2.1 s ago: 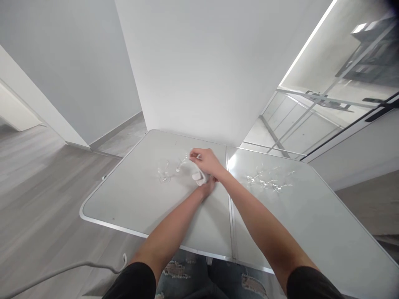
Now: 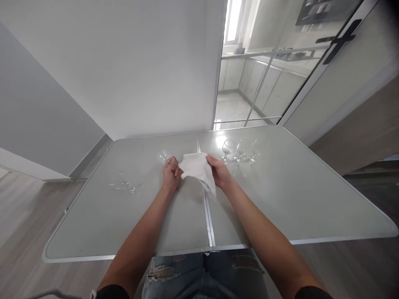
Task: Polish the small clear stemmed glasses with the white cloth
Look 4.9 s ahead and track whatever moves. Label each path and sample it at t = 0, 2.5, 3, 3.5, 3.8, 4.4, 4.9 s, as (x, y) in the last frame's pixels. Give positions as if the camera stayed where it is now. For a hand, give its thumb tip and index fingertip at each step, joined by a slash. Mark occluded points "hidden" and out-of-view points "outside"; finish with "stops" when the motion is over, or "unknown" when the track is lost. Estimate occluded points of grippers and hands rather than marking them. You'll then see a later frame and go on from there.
white cloth: (198, 169) (201, 168) (200, 169) (199, 168) (204, 164) (201, 164) (205, 164)
small clear stemmed glass: (170, 162) (193, 171) stops
left hand: (177, 159)/(175, 162) (197, 176)/(194, 165) stops
right hand: (206, 156)/(201, 161) (208, 161)/(200, 153) (203, 164)/(197, 157) (204, 162)/(198, 155) (211, 158)/(202, 153) (207, 159)/(201, 154) (212, 156)/(205, 154)

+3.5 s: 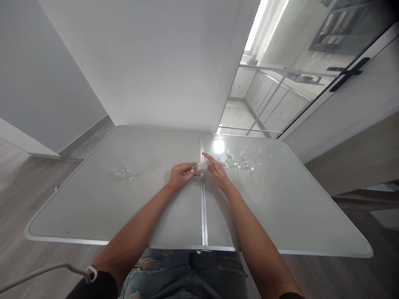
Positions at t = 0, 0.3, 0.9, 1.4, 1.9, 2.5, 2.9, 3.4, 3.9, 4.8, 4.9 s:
white cloth: (203, 167) (209, 164) (206, 163) (210, 164) (207, 166) (213, 157) (207, 162) (207, 157) (205, 164) (213, 169) (214, 168)
small clear stemmed glass: (197, 168) (199, 167) (199, 166) (199, 168) (199, 168) (193, 159) (197, 161) (197, 163) (197, 163) (202, 169) (201, 168)
left hand: (200, 174)/(197, 164) (200, 174)/(197, 162) (199, 173)/(197, 161) (200, 174)/(197, 163) (199, 173)/(197, 162) (191, 164)/(187, 154) (194, 168)/(192, 157) (196, 168)/(195, 159) (196, 167)/(197, 160) (200, 173)/(203, 168) (199, 172)/(202, 167)
right hand: (210, 162)/(204, 154) (218, 159)/(209, 153) (213, 160)/(207, 153) (218, 158)/(211, 154) (213, 161)/(206, 157) (219, 157)/(222, 147) (207, 167)/(215, 147) (211, 168)/(216, 147) (210, 164)/(219, 157) (209, 164)/(205, 159) (209, 166)/(204, 160)

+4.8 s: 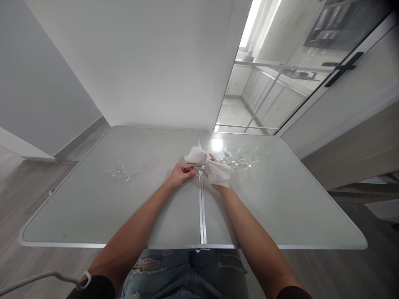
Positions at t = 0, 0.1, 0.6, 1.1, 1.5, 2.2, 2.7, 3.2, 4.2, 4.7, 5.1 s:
white cloth: (211, 168) (211, 167) (200, 162) (203, 163) (203, 165) (202, 165) (203, 164) (200, 169) (202, 168) (198, 169) (206, 160)
left hand: (197, 172)/(200, 167) (196, 171)/(199, 167) (199, 174)/(196, 175) (195, 177)/(191, 180) (197, 179)/(191, 182) (192, 177)/(188, 179) (199, 175)/(191, 180) (193, 177)/(189, 181) (197, 174)/(191, 178) stops
right hand: (206, 163)/(202, 158) (206, 165)/(201, 159) (195, 172)/(203, 156) (202, 165)/(205, 156) (204, 168)/(206, 159) (199, 166)/(203, 163) (209, 159)/(206, 160) (197, 169)/(198, 168) (198, 169)/(197, 163) (197, 165)/(197, 167) (220, 155)/(208, 153)

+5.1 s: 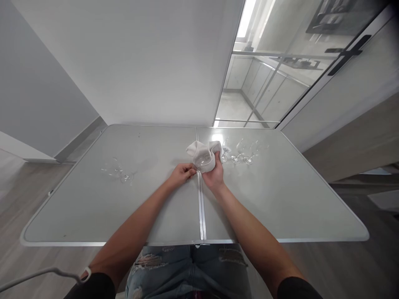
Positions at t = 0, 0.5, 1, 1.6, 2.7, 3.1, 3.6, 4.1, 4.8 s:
white cloth: (204, 156) (192, 160) (192, 163) (190, 174) (188, 173) (187, 171) (188, 170) stops
small clear stemmed glass: (201, 160) (196, 160) (191, 160) (185, 159) (182, 159) stops
left hand: (196, 170)/(191, 177) (194, 165)/(195, 169) (189, 169)/(189, 171) (184, 158)/(189, 153) (180, 159)/(183, 151) (181, 158)/(183, 150) (182, 158)/(184, 151) (184, 159)/(183, 150) (185, 160)/(185, 151)
right hand: (218, 151)/(206, 149) (194, 162)/(193, 158) (191, 168)/(190, 161) (188, 166)/(187, 168) (185, 172)/(186, 171) (186, 172)/(185, 170) (187, 172)/(186, 170) stops

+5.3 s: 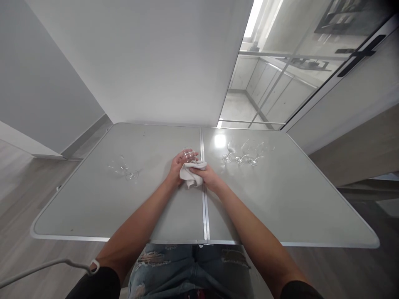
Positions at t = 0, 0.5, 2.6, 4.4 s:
white cloth: (192, 174) (196, 175) (193, 169) (201, 171)
small clear stemmed glass: (188, 158) (189, 157) (178, 159) (174, 152)
left hand: (188, 158)/(192, 151) (184, 160)/(192, 152) (190, 158)/(185, 157) (184, 153)/(183, 153)
right hand: (190, 169)/(190, 168) (195, 165)/(192, 166) (192, 172)/(190, 159) (200, 160)/(201, 168)

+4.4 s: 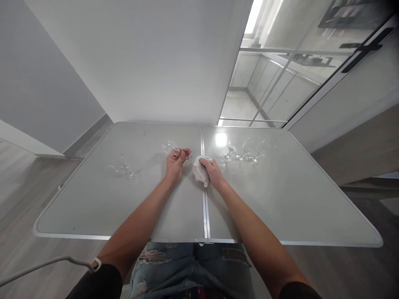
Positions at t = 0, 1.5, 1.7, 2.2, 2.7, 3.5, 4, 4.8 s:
white cloth: (201, 170) (236, 184) (235, 183) (235, 187) (178, 212) (161, 183) (195, 183) (196, 163)
small clear stemmed glass: (174, 151) (233, 159) stops
small clear stemmed glass: (125, 169) (125, 169) (125, 169) (125, 169) (125, 169) (156, 145) (181, 153) (176, 150)
left hand: (184, 151)/(183, 152) (194, 158)/(198, 164) (195, 158)/(198, 165) (195, 158)/(199, 164) (188, 157)/(194, 163) unknown
right hand: (201, 159)/(201, 166) (238, 164)/(236, 167) (236, 164)/(234, 165) (237, 167)/(243, 163) (172, 184)/(174, 180) (159, 150)/(163, 152) (192, 155)/(194, 157) (205, 155)/(204, 156)

